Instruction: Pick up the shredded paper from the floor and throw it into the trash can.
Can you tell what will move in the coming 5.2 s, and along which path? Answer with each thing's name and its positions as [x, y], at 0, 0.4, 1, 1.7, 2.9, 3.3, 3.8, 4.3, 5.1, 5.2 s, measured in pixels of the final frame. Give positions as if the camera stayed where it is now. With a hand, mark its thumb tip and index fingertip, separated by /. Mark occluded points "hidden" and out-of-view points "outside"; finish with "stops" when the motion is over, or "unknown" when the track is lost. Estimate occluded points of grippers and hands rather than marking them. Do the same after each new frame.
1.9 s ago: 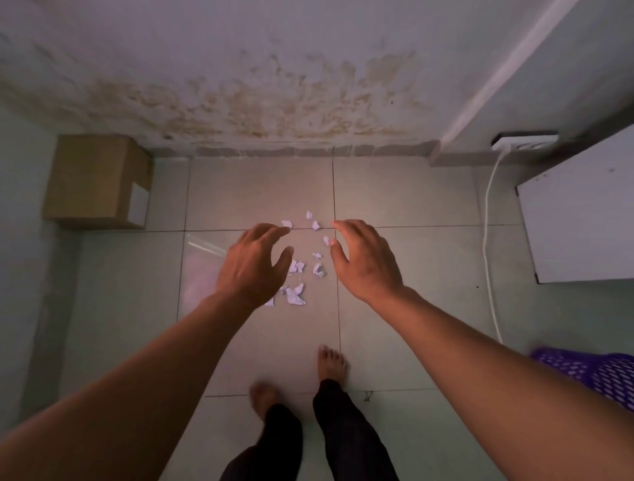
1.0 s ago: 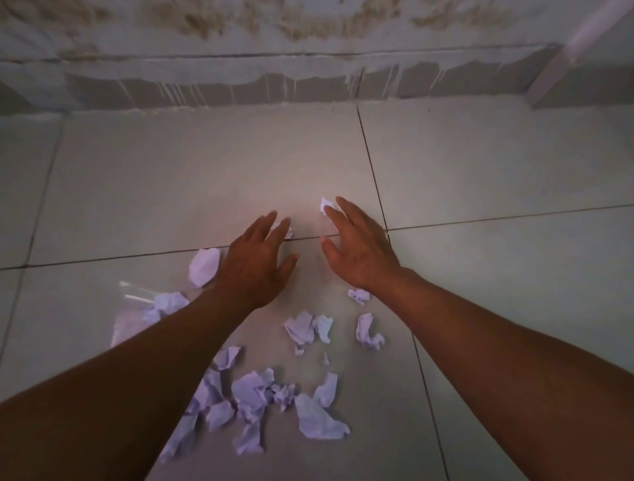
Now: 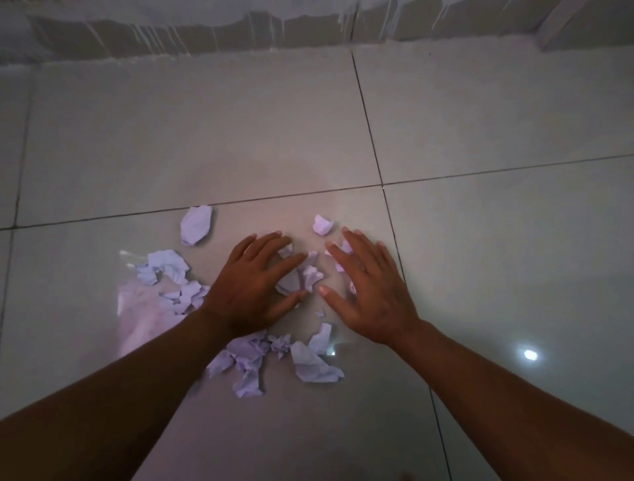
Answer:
large bunch of crumpled paper scraps: [243, 322] [215, 328] [218, 329] [210, 310] [211, 284] [186, 266] hidden hidden hidden hidden
small bunch of crumpled paper scraps: [332, 268] [301, 274] [286, 322] [266, 292] [256, 277] [275, 278] hidden hidden hidden hidden
left hand: [304, 290]/[303, 254] [271, 292]/[267, 267] [240, 298]/[216, 256] [244, 345]/[226, 289] [210, 284]/[190, 302] [182, 263]/[158, 301] unknown
right hand: [326, 285]/[333, 245] [287, 275]/[294, 235] [272, 371]/[255, 308] [248, 329]/[240, 290] [235, 280]/[249, 280] [251, 275]/[269, 283] unknown

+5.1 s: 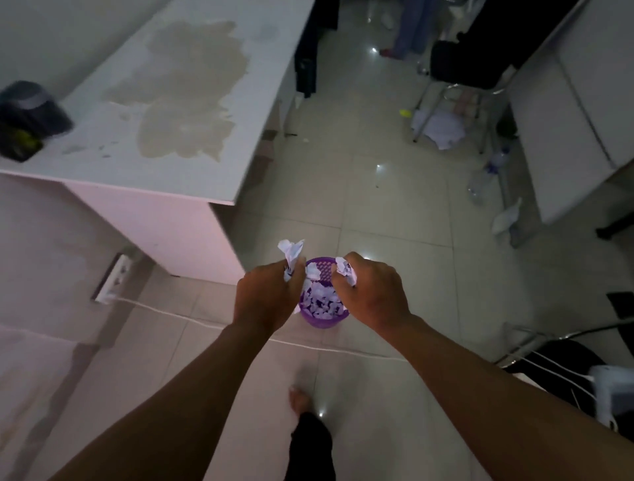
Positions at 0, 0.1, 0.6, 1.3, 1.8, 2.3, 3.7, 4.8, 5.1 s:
large bunch of crumpled paper scraps: [294, 260] [304, 257] [321, 256] [316, 286] [314, 295] stops
small bunch of crumpled paper scraps: [346, 270] [350, 266] [344, 270] [333, 290] [325, 293] stops
left hand: [302, 257]/[294, 286] [312, 248]/[303, 279] [324, 245]/[324, 262] [322, 267]/[317, 279] [306, 273]/[299, 272] [186, 342]/[174, 336] outside outside outside
right hand: [340, 269]/[345, 269] [345, 263]/[350, 262] [339, 255]/[344, 263] [329, 281]/[327, 275] [317, 272]/[316, 269] [207, 320]/[200, 312] outside outside outside

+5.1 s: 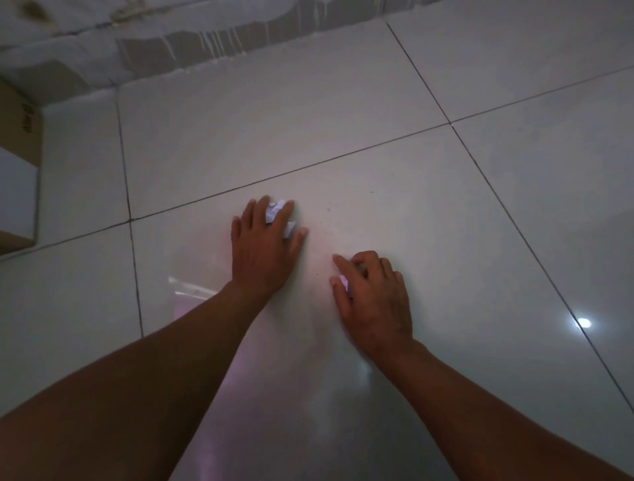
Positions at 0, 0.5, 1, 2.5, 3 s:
larger crumpled paper scrap: [278, 214] [251, 232] [275, 244] hidden hidden
small crumpled paper scrap: [344, 283] [354, 273] [344, 265] hidden hidden
left hand: [301, 230]/[289, 206] [254, 228]/[257, 247] [271, 237]/[278, 261] unknown
right hand: [339, 279]/[340, 261] [348, 264]/[342, 262] [333, 253]/[331, 268] unknown

